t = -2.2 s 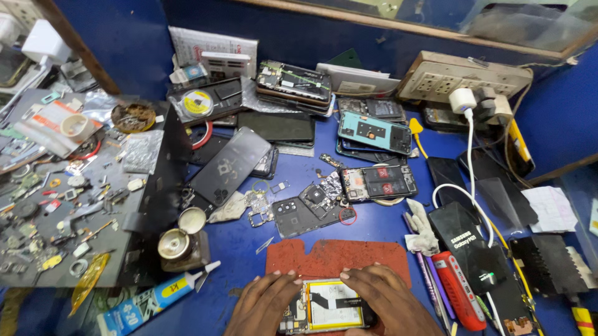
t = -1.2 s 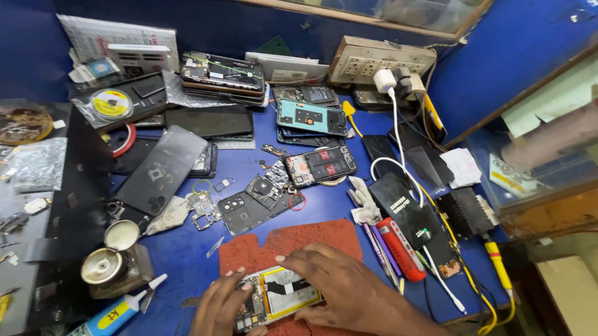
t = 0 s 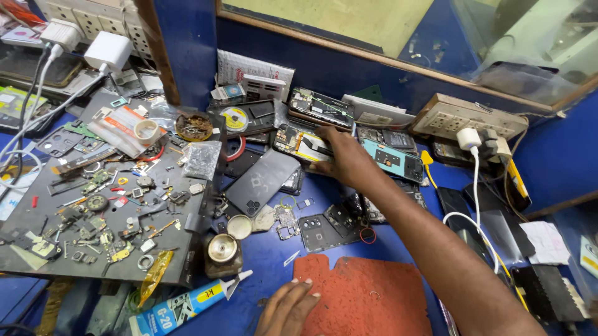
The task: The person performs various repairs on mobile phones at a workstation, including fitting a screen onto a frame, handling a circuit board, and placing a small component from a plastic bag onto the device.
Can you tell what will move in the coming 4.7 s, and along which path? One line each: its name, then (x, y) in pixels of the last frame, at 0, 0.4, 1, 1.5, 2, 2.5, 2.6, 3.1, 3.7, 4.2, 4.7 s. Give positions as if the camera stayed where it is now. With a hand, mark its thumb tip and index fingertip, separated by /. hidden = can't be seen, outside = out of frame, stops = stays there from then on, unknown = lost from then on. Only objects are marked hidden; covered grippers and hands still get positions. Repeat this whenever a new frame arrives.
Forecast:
black phone with no back cover: (320, 106) (318, 103) (325, 101) (401, 233) (371, 304) outside outside outside outside (350, 310) (352, 310)
green rubber band: hidden hidden hidden hidden (378, 315) outside outside outside outside (360, 326) (362, 322)
phone circuit board with metal shields: (301, 100) (302, 97) (305, 96) (370, 224) hidden hidden hidden hidden hidden hidden hidden
left hand: (326, 329)/(313, 294) (310, 305)/(311, 291) (307, 305)/(309, 290) outside/(312, 301) outside/(334, 281) outside/(355, 320) outside/(349, 317) outside/(351, 318) outside/(352, 312) (377, 311)/(366, 284) (350, 292)/(369, 277)
right hand: (314, 164)/(320, 129) (321, 120)/(326, 94) (329, 120)/(336, 85) (417, 278)/(419, 213) (434, 335)/(374, 307) outside outside outside outside outside/(366, 307) outside/(354, 315)

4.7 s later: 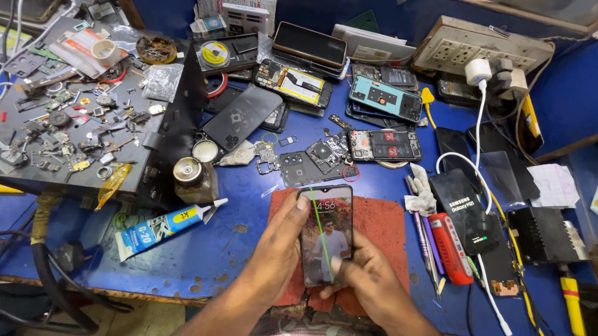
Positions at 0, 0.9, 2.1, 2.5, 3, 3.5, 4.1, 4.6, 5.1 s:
black phone with no back cover: (327, 235) (340, 223) (327, 243) (345, 245) (396, 216) (406, 207) (353, 222) (353, 230) (377, 289)
yellow rubber band: hidden hidden (314, 224) (310, 233) (326, 251) (292, 218) hidden hidden hidden
green rubber band: (321, 234) (335, 223) hidden hidden (397, 216) (404, 204) (338, 209) (321, 232) (310, 227)
phone circuit board with metal shields: hidden hidden (333, 257) (327, 251) hidden hidden hidden (351, 240) hidden
left hand: (301, 199)/(327, 189) (327, 268)/(331, 213) (312, 239)/(313, 233) (280, 235)/(280, 235) (315, 247)/(309, 247) (289, 229)/(295, 207) (342, 235)/(335, 223) (312, 245)/(308, 247) (300, 223)/(293, 217)
right hand: (333, 259)/(322, 235) (374, 242)/(340, 217) (360, 263)/(344, 225) (374, 249)/(358, 225) (390, 238)/(388, 215) (403, 230)/(400, 209) (346, 248)/(350, 228) (371, 249)/(368, 221) (371, 289)/(370, 263)

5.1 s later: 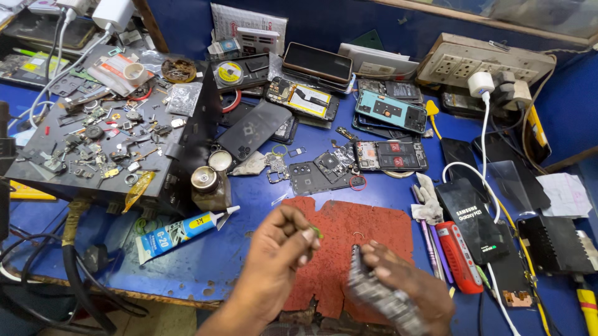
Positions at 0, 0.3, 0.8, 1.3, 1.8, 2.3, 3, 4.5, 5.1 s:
black phone with no back cover: (383, 294) (402, 230) (375, 228) (358, 234) (326, 242) (325, 247) (323, 248) (333, 249) (398, 301)
green rubber band: (318, 233) hidden hidden hidden (273, 214) stops
phone circuit board with metal shields: hidden hidden hidden (340, 224) (304, 229) (300, 231) (299, 232) hidden (369, 268)
left hand: (308, 229)/(302, 222) (282, 219)/(288, 197) (282, 225)/(279, 211) (283, 230)/(277, 206) (323, 249)/(331, 242) (319, 254)/(327, 241) (321, 266)/(322, 226) (300, 240)/(302, 199) (326, 265)/(349, 241)
right hand: (378, 295)/(376, 268) (400, 254)/(399, 232) (381, 253)/(391, 231) (376, 254)/(375, 238) (331, 282)/(335, 254) (335, 296)/(347, 252) (330, 293)/(341, 248) (364, 268)/(346, 250) (395, 288)/(362, 269)

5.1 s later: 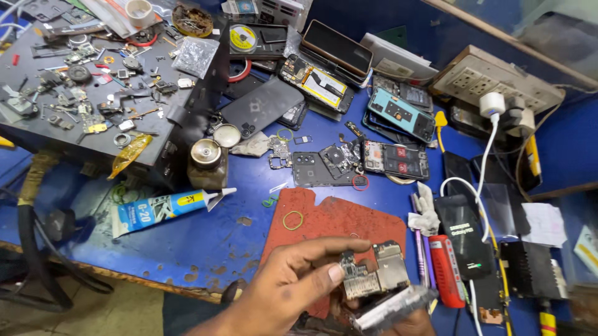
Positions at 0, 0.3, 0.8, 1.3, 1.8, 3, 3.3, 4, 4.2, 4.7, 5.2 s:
black phone with no back cover: (394, 309) (386, 320) (385, 317) (389, 313) (397, 242) (382, 242) (381, 243) (381, 240) (381, 240) (379, 239) (375, 240)
phone circuit board with metal shields: (376, 274) (371, 282) (369, 280) (375, 273) (399, 208) (377, 201) (377, 202) (376, 201) (376, 200) (375, 201) (371, 201)
left hand: (340, 270)/(364, 246) (335, 275)/(359, 254) (332, 272)/(360, 255) (344, 260)/(370, 248) (376, 191)/(401, 185) (356, 187)/(379, 166) (354, 190)/(376, 166) (354, 192)/(376, 168) (354, 193)/(377, 167) (352, 193)/(373, 167) (349, 193)/(371, 167)
right hand: (394, 297)/(360, 271) (393, 286)/(359, 263) (381, 281)/(349, 262) (382, 274)/(353, 257) (388, 231)/(377, 211) (387, 209)/(369, 205) (382, 212)/(366, 207) (379, 213)/(364, 206) (378, 216)/(367, 206) (375, 217)/(364, 207) (373, 218)/(362, 209)

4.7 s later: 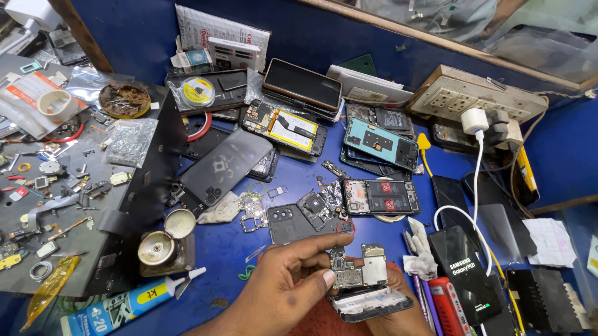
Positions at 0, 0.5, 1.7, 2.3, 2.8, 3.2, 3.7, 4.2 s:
black phone with no back cover: (371, 304) (367, 304) (335, 250) (342, 264) (353, 282) (352, 280) (380, 297) hidden
phone circuit board with metal shields: (359, 269) (354, 268) hidden (318, 255) (322, 268) (343, 269) (366, 270) (363, 269)
left hand: (328, 279)/(350, 240) (325, 280)/(347, 241) (307, 236)/(307, 221) (310, 221)/(323, 209) (315, 240)/(342, 229) (313, 240)/(336, 227) (336, 280)/(355, 246) (341, 291)/(355, 242)
right hand: (364, 277)/(351, 265) (362, 277)/(349, 266) (361, 284)/(355, 262) (373, 291)/(372, 271) (352, 310)/(361, 277) (364, 296)/(355, 249) (363, 289)/(361, 268) unknown

